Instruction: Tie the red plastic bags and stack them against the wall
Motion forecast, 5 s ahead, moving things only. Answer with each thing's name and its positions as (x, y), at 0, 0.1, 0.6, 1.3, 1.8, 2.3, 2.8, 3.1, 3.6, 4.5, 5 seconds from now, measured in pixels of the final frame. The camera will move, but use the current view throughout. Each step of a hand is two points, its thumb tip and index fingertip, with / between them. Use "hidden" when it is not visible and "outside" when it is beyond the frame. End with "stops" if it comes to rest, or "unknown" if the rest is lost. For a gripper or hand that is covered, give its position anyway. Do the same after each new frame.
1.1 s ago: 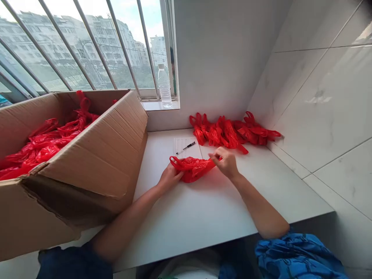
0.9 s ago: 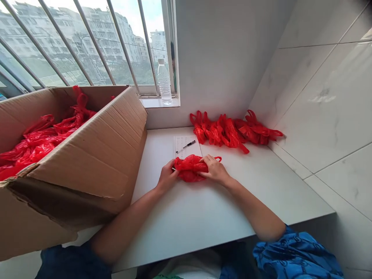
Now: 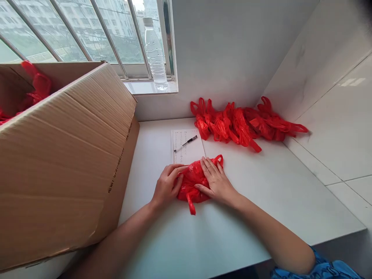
left hand: (183, 176)/(189, 168) (188, 181)/(194, 169) (195, 189)/(199, 171) (197, 185)/(199, 165) (196, 188)/(198, 169) unknown

